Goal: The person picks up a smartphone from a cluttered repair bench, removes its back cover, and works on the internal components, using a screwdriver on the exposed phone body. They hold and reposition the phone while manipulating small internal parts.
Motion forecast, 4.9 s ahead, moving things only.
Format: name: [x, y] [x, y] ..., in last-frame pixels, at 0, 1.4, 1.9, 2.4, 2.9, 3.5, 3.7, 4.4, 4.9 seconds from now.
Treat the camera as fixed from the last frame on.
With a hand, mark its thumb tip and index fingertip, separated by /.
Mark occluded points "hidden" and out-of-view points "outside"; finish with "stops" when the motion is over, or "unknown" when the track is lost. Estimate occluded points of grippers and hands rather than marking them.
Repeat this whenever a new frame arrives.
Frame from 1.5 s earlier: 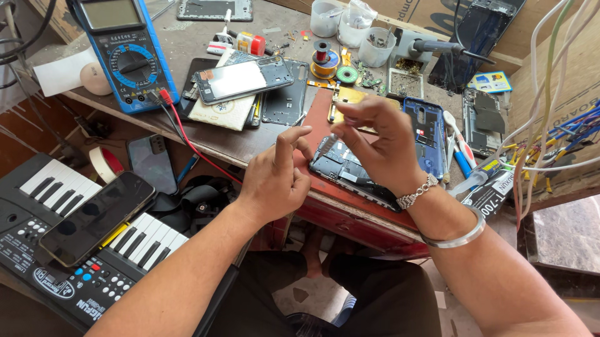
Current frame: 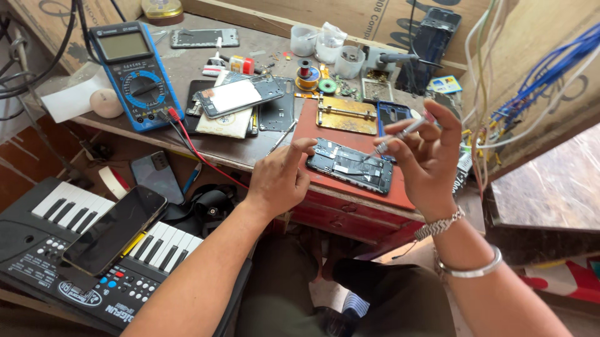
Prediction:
silver precision screwdriver with pink cap: [401, 134] [428, 138] [426, 139] [426, 138] [439, 135] [400, 124] [396, 124] [354, 157] [350, 162]
left hand: [299, 168]/[310, 141] [300, 172]/[311, 160] stops
right hand: [392, 143]/[427, 105] [423, 141]/[447, 131] [423, 141]/[448, 131] [422, 141]/[445, 131] [438, 135]/[475, 115] [395, 139]/[392, 107] [394, 138]/[394, 109] [344, 167]/[358, 148] [344, 170]/[355, 151]

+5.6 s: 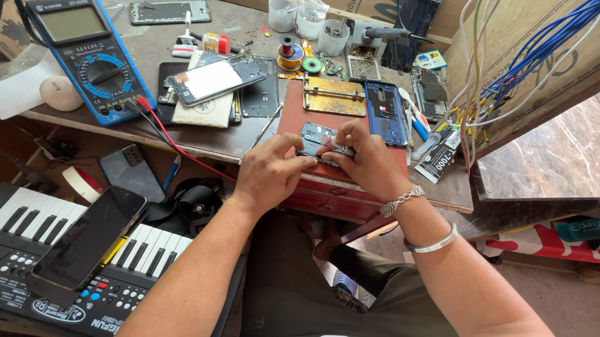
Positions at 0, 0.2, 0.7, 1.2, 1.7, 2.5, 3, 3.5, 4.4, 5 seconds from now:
silver precision screwdriver with pink cap: [338, 147] [339, 146] [342, 143] [369, 116] [351, 131] [348, 132] [337, 138] [339, 137] [338, 130] [445, 105]
left hand: [300, 164]/[313, 164] [304, 165]/[317, 164] [302, 164]/[317, 162] [301, 163]/[316, 162] [301, 160]/[316, 157] [300, 163]/[315, 161] [295, 160]/[307, 156] [299, 161]/[306, 157] [293, 158]/[306, 147] [291, 159]/[304, 149]
right hand: [331, 154]/[341, 136] [330, 153]/[341, 136] [329, 150]/[342, 135] [369, 120]/[401, 88] [350, 131]/[380, 98] [345, 135]/[372, 101] [334, 132]/[349, 110] [342, 122]/[355, 108] [334, 132]/[354, 102] [431, 110]/[484, 82]

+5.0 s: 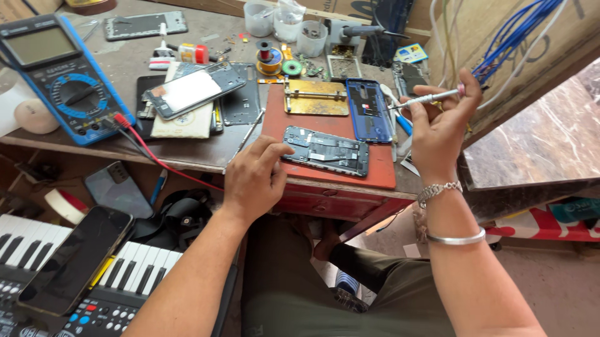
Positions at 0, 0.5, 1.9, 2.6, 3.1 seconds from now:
silver precision screwdriver with pink cap: [427, 98] [415, 95] [389, 100] [380, 107] [337, 103]
right hand: [413, 105]/[462, 73] [415, 108]/[439, 61] [377, 118]/[379, 92] [369, 119]/[370, 105] [333, 113]/[328, 111]

